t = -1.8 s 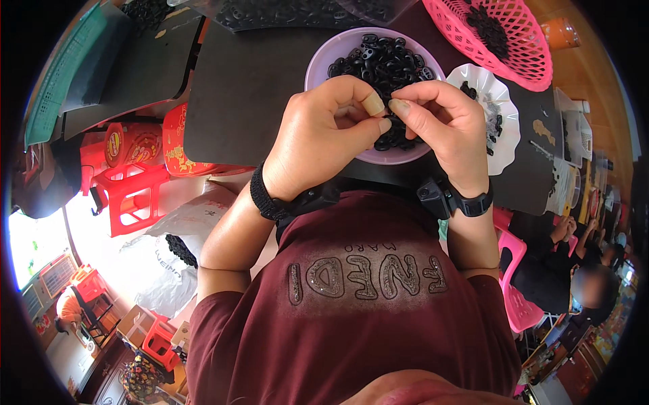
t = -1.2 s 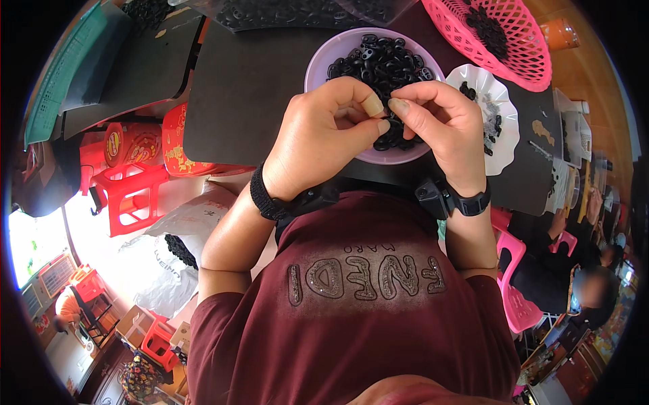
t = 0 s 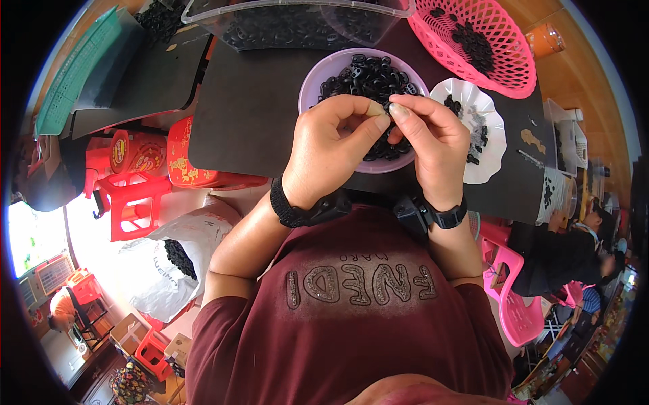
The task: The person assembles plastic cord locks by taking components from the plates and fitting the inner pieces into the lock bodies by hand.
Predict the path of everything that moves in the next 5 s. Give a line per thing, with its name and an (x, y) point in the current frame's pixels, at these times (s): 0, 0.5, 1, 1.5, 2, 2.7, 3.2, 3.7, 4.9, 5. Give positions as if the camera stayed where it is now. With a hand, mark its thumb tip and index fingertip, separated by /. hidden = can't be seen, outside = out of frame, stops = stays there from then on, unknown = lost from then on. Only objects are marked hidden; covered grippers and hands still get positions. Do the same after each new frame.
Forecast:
black cord lock body: (385, 111) (373, 113) (376, 113) (376, 114) (374, 113) (375, 110) (345, 88) hidden hidden hidden
black cord lock inner piece: (389, 105) (375, 109) (379, 107) (380, 110) (376, 108) (379, 104) (432, 112) hidden hidden hidden
left hand: (381, 119)/(378, 114) (373, 118)/(371, 115) (371, 122)/(370, 118) (372, 120)/(372, 118) (372, 118)/(374, 118) (372, 115)/(375, 114) (340, 95)/(342, 85) (363, 101)/(375, 70) (352, 86)/(355, 76) (353, 70)/(356, 63)
right hand: (399, 113)/(393, 98) (386, 118)/(382, 105) (388, 113)/(382, 99) (389, 110)/(382, 105) (387, 109)/(380, 105) (391, 105)/(382, 101) (436, 112)/(425, 102) (573, 301)/(560, 321) (589, 287)/(578, 304) (585, 290)/(572, 313)

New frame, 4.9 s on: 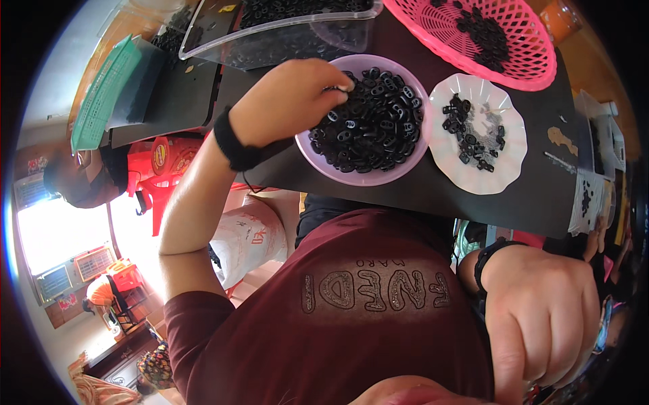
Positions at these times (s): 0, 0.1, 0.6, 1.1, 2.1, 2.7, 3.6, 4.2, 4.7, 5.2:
black cord lock inner piece: hidden hidden hidden (440, 147) (380, 138) (373, 130) (378, 125) (409, 121) (412, 127) (409, 131)
black cord lock body: hidden hidden hidden (333, 88) (380, 141) (374, 132) (377, 128) (327, 89) hidden hidden
left hand: (343, 97)/(348, 87) (345, 80)/(350, 72) (357, 75)/(357, 65) (328, 93)/(330, 84) (376, 146)/(376, 143) (372, 137)/(373, 136) (372, 135)/(377, 133) (321, 97)/(318, 85) (328, 87)/(328, 75) (345, 78)/(351, 70)
right hand: (577, 355)/(562, 370) (568, 361)/(547, 381) (535, 283)/(526, 276) (450, 142)/(437, 135) (388, 138)/(386, 134) (383, 131)/(380, 129) (387, 124)/(382, 123) (417, 123)/(411, 116) (420, 129)/(414, 121) (417, 133)/(412, 125)

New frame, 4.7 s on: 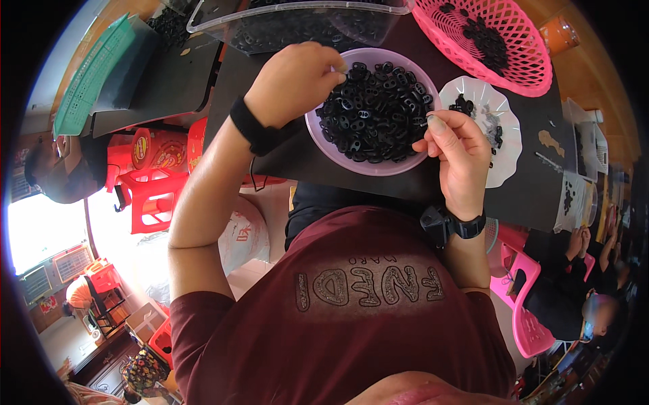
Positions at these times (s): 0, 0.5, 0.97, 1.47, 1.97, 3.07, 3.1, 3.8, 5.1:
black cord lock inner piece: (427, 120) (423, 124) (423, 118) (411, 120) (384, 130) (395, 115) (395, 115) (392, 103) (381, 114)
black cord lock body: hidden hidden (388, 84) (398, 102) (384, 108) (390, 116) (390, 116) (386, 112) (379, 118)
left hand: (340, 76)/(340, 65) (355, 70)/(360, 63) (379, 86)/(385, 78) (384, 102)/(394, 89) (371, 114)/(380, 94) (379, 115)/(379, 93) (379, 116)/(379, 94) (377, 132)/(372, 98) (375, 129)/(370, 109)
right hand: (436, 123)/(429, 115) (431, 126)/(425, 119) (433, 124)/(424, 113) (419, 127)/(416, 112) (390, 135)/(393, 124) (408, 115)/(401, 104) (407, 116)/(401, 105) (402, 107)/(398, 96) (391, 122)/(386, 106)

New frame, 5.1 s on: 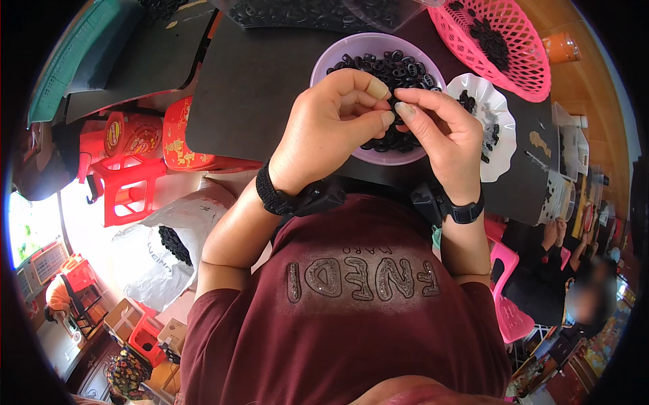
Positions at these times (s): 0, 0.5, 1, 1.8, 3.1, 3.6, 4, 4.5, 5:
black cord lock inner piece: (394, 101) (399, 102) (390, 104) (388, 110) (397, 120) (399, 115) (395, 133) hidden hidden
black cord lock body: (391, 105) (394, 107) (387, 110) (385, 113) (394, 120) (396, 115) (392, 132) (446, 124) hidden
left hand: (387, 116)/(382, 95) (386, 120)/(380, 99) (382, 120)/(376, 100) (379, 121)/(375, 102) (381, 118)/(363, 104) (382, 113)/(353, 108) (380, 128)/(354, 123) (405, 151)/(391, 138) (483, 359)/(478, 295)
right hand: (405, 111)/(401, 94) (410, 109)/(401, 95) (402, 106)/(398, 98) (397, 115)/(395, 108) (393, 131)/(395, 102) (391, 129)/(394, 102) (392, 143)/(395, 122) (454, 130)/(458, 117) (480, 67)/(478, 50)

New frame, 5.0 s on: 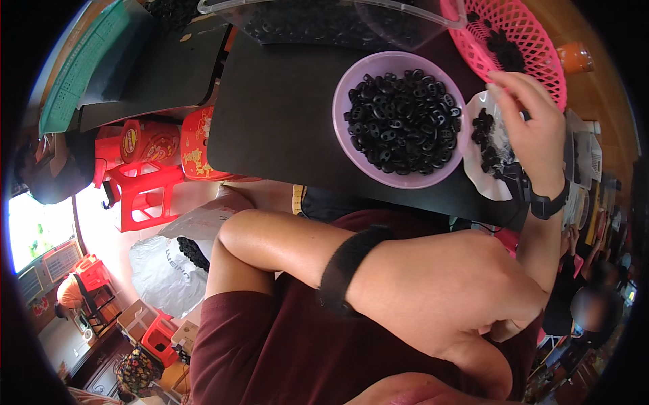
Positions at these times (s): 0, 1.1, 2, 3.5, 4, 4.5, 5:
black cord lock body: hidden (416, 81) (430, 144) (420, 107) (417, 104) (420, 102) (387, 83)
black cord lock inner piece: hidden hidden (496, 150) (432, 126) (424, 112) (429, 108) hidden
left hand: (484, 381)/(485, 325) (470, 285)/(487, 252) (427, 152)/(426, 136) (411, 112)/(419, 97) (406, 105)/(417, 95) (412, 104)/(417, 94) (377, 85)/(380, 73)
right hand: (503, 91)/(501, 73) (427, 89)/(432, 85) (503, 157)/(503, 150) (441, 130)/(436, 119) (434, 119)/(433, 104) (438, 113)/(434, 106) (443, 153)/(442, 152)

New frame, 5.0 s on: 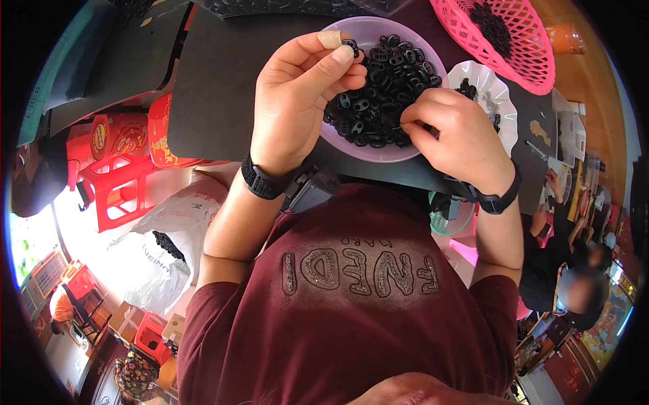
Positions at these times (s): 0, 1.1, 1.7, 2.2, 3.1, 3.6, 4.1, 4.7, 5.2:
black cord lock body: (351, 49) (360, 55) (382, 75) (385, 72) (389, 79) (391, 81) (391, 87) (391, 84) (366, 108)
black cord lock inner piece: hidden hidden (386, 87) (389, 82) (393, 87) (394, 87) (394, 89) (398, 90) (434, 97)
left hand: (339, 51)/(343, 38) (351, 55)/(354, 44) (370, 77)/(377, 62) (371, 68)/(381, 59) (375, 80)/(379, 64) (379, 86)/(381, 66) (376, 92)/(383, 78) (381, 93)/(384, 67) (361, 105)/(364, 93)
right hand: (417, 123)/(416, 121) (403, 123)/(406, 118) (392, 95)/(391, 94) (395, 91)/(401, 77) (401, 99)/(401, 88) (400, 99)/(402, 91) (396, 98)/(401, 92) (414, 95)/(403, 80) (446, 101)/(437, 88)

